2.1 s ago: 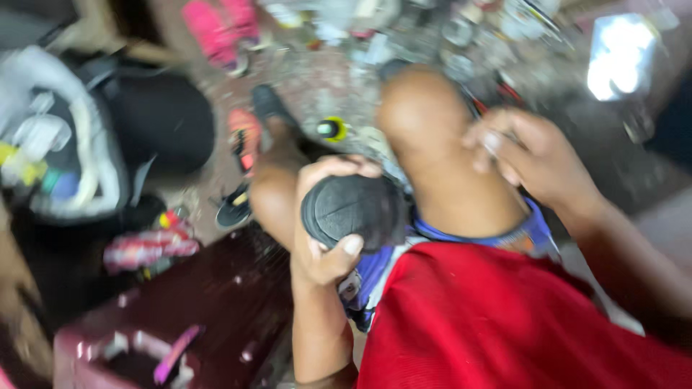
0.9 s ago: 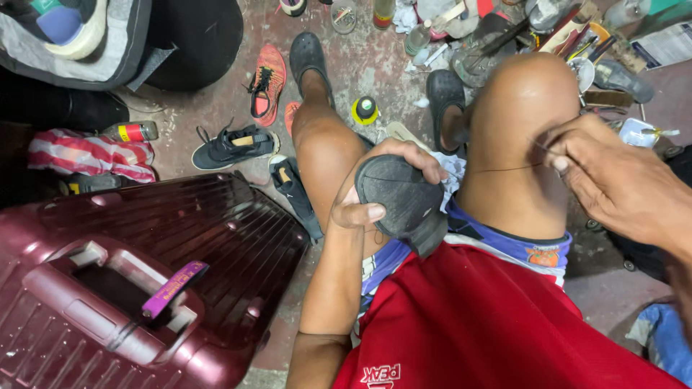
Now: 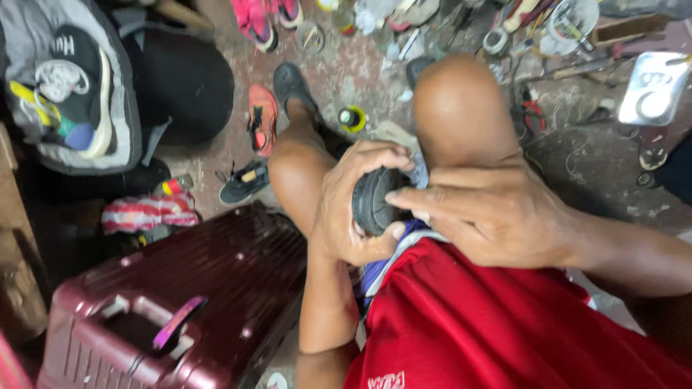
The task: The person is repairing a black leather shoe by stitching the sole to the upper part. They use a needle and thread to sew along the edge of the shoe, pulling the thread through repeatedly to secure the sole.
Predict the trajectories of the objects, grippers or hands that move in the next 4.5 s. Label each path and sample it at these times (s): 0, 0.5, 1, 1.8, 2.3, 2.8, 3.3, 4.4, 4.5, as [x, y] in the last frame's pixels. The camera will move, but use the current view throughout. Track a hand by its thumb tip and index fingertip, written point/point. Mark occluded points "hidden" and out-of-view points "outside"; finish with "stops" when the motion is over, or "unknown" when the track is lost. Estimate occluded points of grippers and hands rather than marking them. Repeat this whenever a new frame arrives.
black leather shoe: [378, 201] [451, 185] [463, 163] [433, 153] [433, 162] [424, 168] [416, 159] stops
wooden-handled stitching awl: [413, 205] [488, 193] [513, 183] [516, 175] [520, 174] [523, 173] [515, 173] stops
black sewing thread: [471, 158] [485, 157] [498, 156] stops
left hand: [408, 226]/[398, 159] [481, 202]/[468, 145] [504, 200]/[488, 138] [510, 196]/[492, 137] [509, 193]/[487, 135] [388, 195]/[404, 184] [389, 182]/[424, 153] [410, 188]/[438, 165] [409, 188]/[436, 164]
right hand: [429, 214]/[394, 196] [514, 206]/[485, 181] [539, 193]/[504, 174] [536, 189]/[511, 171] [531, 184]/[533, 185] [535, 186]/[522, 175] [546, 180]/[522, 175] [524, 177]/[522, 172] [520, 181]/[523, 173]

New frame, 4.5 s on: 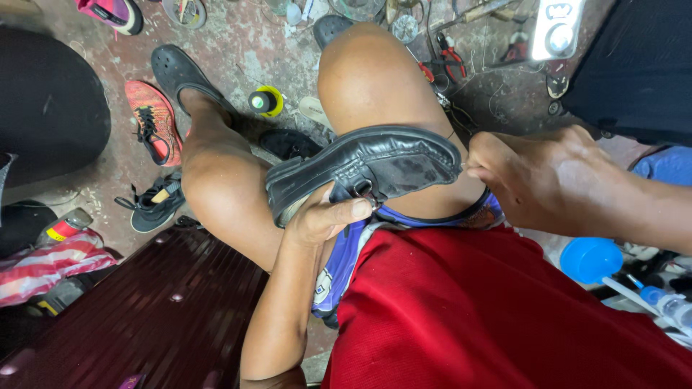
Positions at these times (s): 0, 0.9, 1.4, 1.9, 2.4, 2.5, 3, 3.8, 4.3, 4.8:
black leather shoe: [362, 169] [373, 154] [370, 154] [372, 155] [373, 154] [372, 153] [373, 151] [370, 162] [367, 164] [363, 163]
wooden-handled stitching awl: [471, 165] [505, 122] [510, 117] [516, 123] [518, 120] [516, 117] [521, 116] [524, 131] [502, 135] [472, 143]
black sewing thread: [450, 133] [284, 245] [281, 258] [281, 245] [277, 254] [281, 241] [289, 250] [276, 270] hidden hidden
left hand: [361, 207]/[384, 162] [300, 232]/[264, 230] [266, 282]/[235, 276] [315, 247]/[299, 250] [325, 237]/[315, 238] [321, 238]/[308, 238] [340, 238]/[336, 232] [323, 211]/[326, 192] [366, 192]/[363, 162] [367, 198]/[376, 165]
right hand: [484, 171]/[487, 164] [483, 137]/[492, 116] [486, 129]/[489, 112] [491, 123]/[488, 115] [492, 125]/[489, 119] [492, 123]/[490, 116] [498, 125]/[495, 118] [492, 134]/[485, 119] [480, 148]/[478, 141] [480, 150]/[481, 129]

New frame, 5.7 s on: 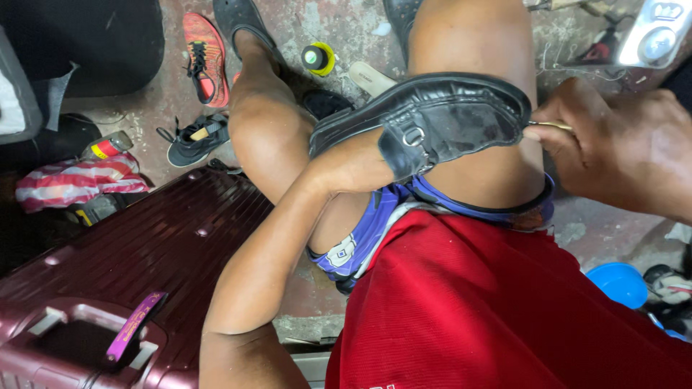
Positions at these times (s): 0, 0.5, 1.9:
black leather shoe: [422, 123] [419, 133] [408, 137]
wooden-handled stitching awl: [549, 124] [545, 128] [612, 91]
left hand: [422, 159]/[431, 144] [417, 166]/[424, 134] [380, 177]/[388, 172]
right hand: [541, 134]/[560, 119] [546, 146]/[556, 119] [592, 120]/[637, 100]

